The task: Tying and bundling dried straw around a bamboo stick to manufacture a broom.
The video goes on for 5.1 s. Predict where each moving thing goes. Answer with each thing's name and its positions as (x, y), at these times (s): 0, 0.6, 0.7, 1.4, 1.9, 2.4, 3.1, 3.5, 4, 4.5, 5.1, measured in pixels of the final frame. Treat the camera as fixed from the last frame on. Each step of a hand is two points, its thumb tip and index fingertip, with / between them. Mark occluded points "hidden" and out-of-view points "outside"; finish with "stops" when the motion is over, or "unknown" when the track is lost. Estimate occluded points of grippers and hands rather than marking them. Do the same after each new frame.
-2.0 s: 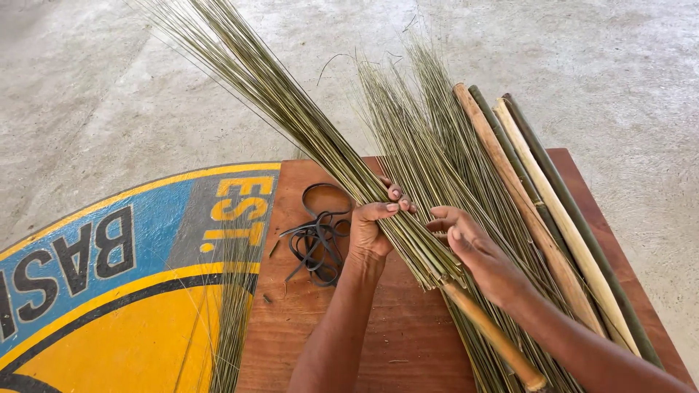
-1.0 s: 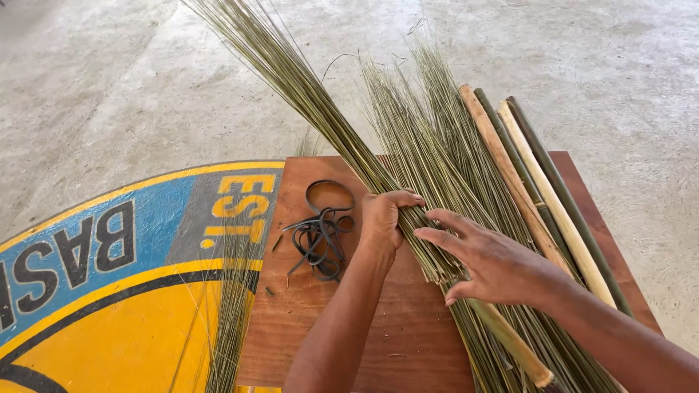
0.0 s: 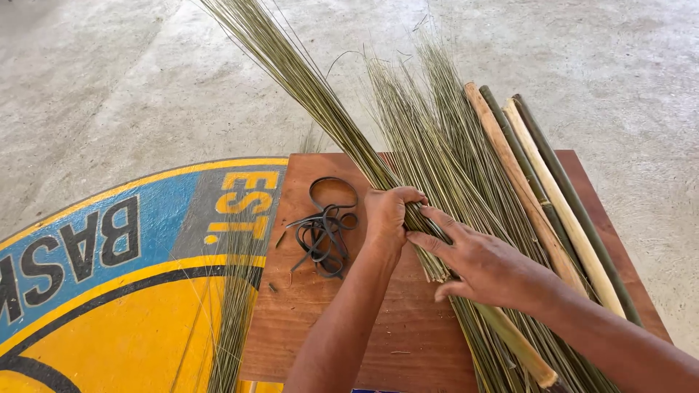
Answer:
straw bundle around a bamboo handle: (380, 178) (382, 180) (382, 177) (391, 167) (392, 170) (390, 160) (385, 162) (383, 161) (390, 157) (393, 159) (395, 160)
left hand: (414, 190)/(416, 193) (418, 195)/(416, 196) (416, 195)/(416, 194) (426, 184)/(405, 175) (427, 183)/(410, 177) (421, 170)/(419, 165) (421, 174)/(422, 173) (422, 170)/(397, 162) (426, 166)/(413, 160) (428, 168)/(416, 163) (433, 171)/(417, 163)
right hand: (439, 313)/(409, 235) (429, 293)/(407, 238) (444, 299)/(423, 240) (411, 247)/(439, 209) (422, 250)/(438, 202) (438, 238)/(424, 230) (451, 283)/(423, 211) (447, 284)/(430, 210) (451, 270)/(429, 243) (450, 260)/(433, 240) (448, 258)/(440, 237)

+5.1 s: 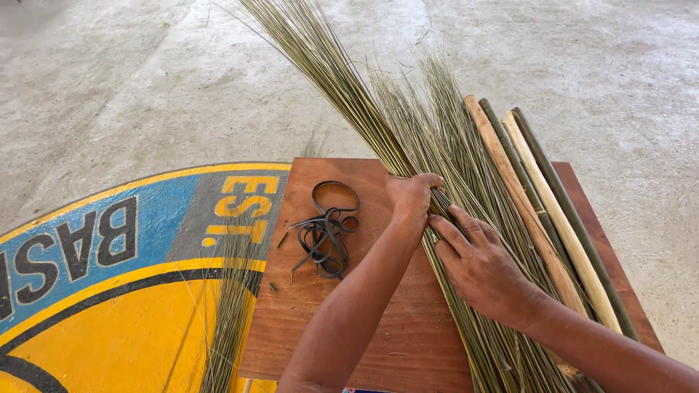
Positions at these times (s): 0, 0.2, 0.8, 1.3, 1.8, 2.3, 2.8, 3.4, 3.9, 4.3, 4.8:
straw bundle around a bamboo handle: (399, 164) (396, 164) (397, 163) (398, 166) (388, 168) (384, 169) (379, 177) (384, 169) stops
left hand: (436, 175)/(420, 168) (435, 176)/(416, 170) (434, 176)/(412, 169) (438, 181)/(427, 174) (426, 181)/(423, 181) (406, 189)/(402, 161) (409, 195)/(401, 175) (420, 183)/(421, 181) stops
right hand: (450, 261)/(442, 240) (453, 270)/(438, 240) (458, 277)/(440, 260) (458, 285)/(454, 268) (486, 207)/(473, 203) (467, 263)/(456, 274) (473, 219)/(451, 223) (441, 286)/(421, 227) (451, 275)/(421, 229) (457, 283)/(440, 236) (460, 285)/(437, 230)

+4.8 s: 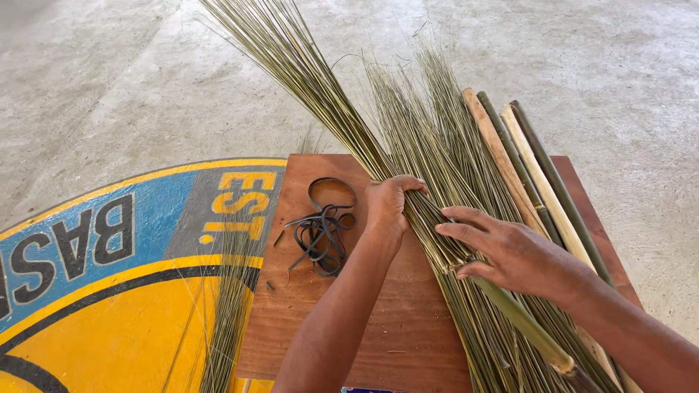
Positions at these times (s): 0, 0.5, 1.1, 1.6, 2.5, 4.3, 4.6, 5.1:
straw bundle around a bamboo handle: (378, 168) (387, 165) (393, 164) (391, 155) (280, 209) (312, 212) (318, 210) (359, 199)
long black rubber strip: (321, 234) (321, 234) (321, 234) (321, 234) (338, 212) hidden (583, 158) (473, 248)
curled black rubber strip: (325, 223) (325, 223) (325, 223) (325, 223) (333, 205) (431, 241) stops
left hand: (417, 181)/(417, 180) (426, 173)/(425, 177) (437, 175)/(428, 168) (433, 161)/(424, 155) (315, 213)/(302, 212) (347, 221)/(336, 223) (355, 221)/(344, 221) (398, 217)/(401, 201)
right hand: (457, 284)/(434, 228) (447, 291)/(434, 219) (446, 252)/(466, 213) (439, 246)/(438, 232) (365, 210)/(349, 199) (619, 65)/(616, 77) (548, 156)/(551, 163) (424, 200)/(439, 210)

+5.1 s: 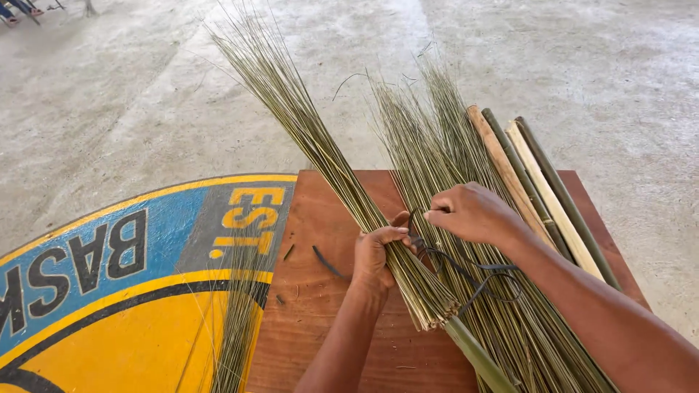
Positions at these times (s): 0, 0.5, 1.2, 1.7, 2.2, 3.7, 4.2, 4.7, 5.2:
straw bundle around a bamboo handle: (365, 214) (346, 222) (330, 227) (329, 225) (363, 214) (382, 216) stops
long black rubber strip: (481, 265) (486, 273) (440, 278) (440, 273) (470, 292) (497, 293) (483, 294) (488, 293) (491, 293)
curled black rubber strip: (442, 258) (418, 244) (395, 220) (361, 219) (333, 250) stops
left hand: (404, 232)/(407, 216) (380, 239)/(381, 233) (369, 246)/(353, 228) (369, 245)/(353, 228) (394, 233)/(394, 228) (416, 229)/(417, 228) (420, 232)/(420, 232) (421, 233)/(422, 233) (421, 234)/(425, 235)
right hand: (430, 214)/(446, 224) (435, 228)/(425, 237) (400, 209)/(414, 216) (378, 226)/(384, 234) (399, 236)/(389, 218) (462, 228)/(452, 226) (449, 246)/(447, 243) (440, 244)/(443, 242) (427, 240)/(438, 242)

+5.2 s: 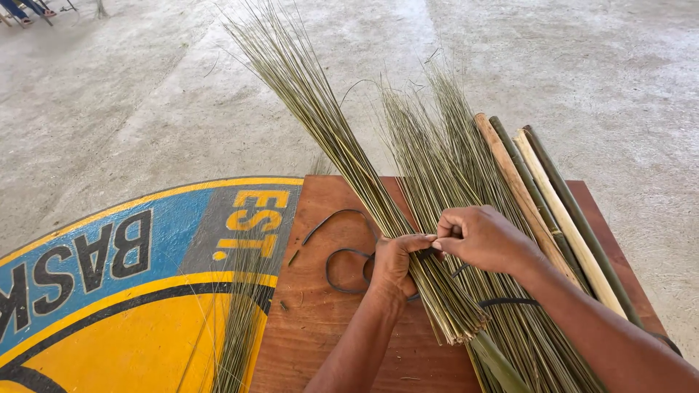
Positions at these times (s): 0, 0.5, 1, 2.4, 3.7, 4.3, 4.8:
straw bundle around a bamboo handle: (391, 221) (393, 222) (397, 222) (419, 191) (425, 160) (406, 167) (401, 180)
long black rubber strip: (502, 301) (502, 302) (503, 302) (544, 331) (488, 303) (486, 199) (448, 141)
left hand: (429, 238)/(432, 239) (432, 235)/(432, 239) (432, 237)/(431, 238) (462, 208)/(453, 206) (470, 176)/(443, 165) (445, 180)/(446, 179) (443, 195)/(445, 196)
right hand: (435, 245)/(446, 247) (444, 232)/(449, 242) (438, 246)/(443, 243) (415, 320)/(437, 324) (424, 321)/(379, 296) (458, 152)/(448, 148) (469, 84)/(463, 81)

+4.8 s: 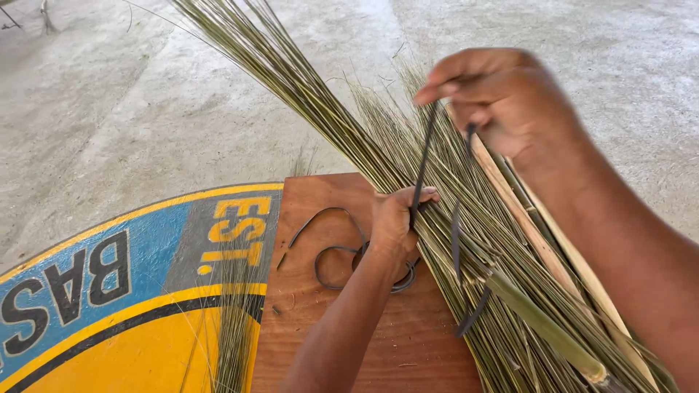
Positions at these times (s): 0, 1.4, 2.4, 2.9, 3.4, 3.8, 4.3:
straw bundle around a bamboo handle: (386, 178) (369, 195) (371, 205) (382, 208) (374, 201) (370, 201) (374, 204)
long black rubber strip: (429, 136) (503, 200) (493, 235) (478, 234) (482, 244) (459, 258) (413, 236)
left hand: (428, 190)/(430, 191) (409, 204)/(402, 197) (412, 219)/(409, 222) (427, 220)/(415, 215) (417, 215)/(418, 221) (412, 215)/(413, 218) (411, 221)/(414, 219)
right hand: (446, 80)/(439, 78) (580, 170)/(569, 168) (456, 269)/(423, 235) (414, 291)/(410, 278) (398, 270)/(396, 262) (461, 217)/(453, 217) (407, 285)/(419, 222)

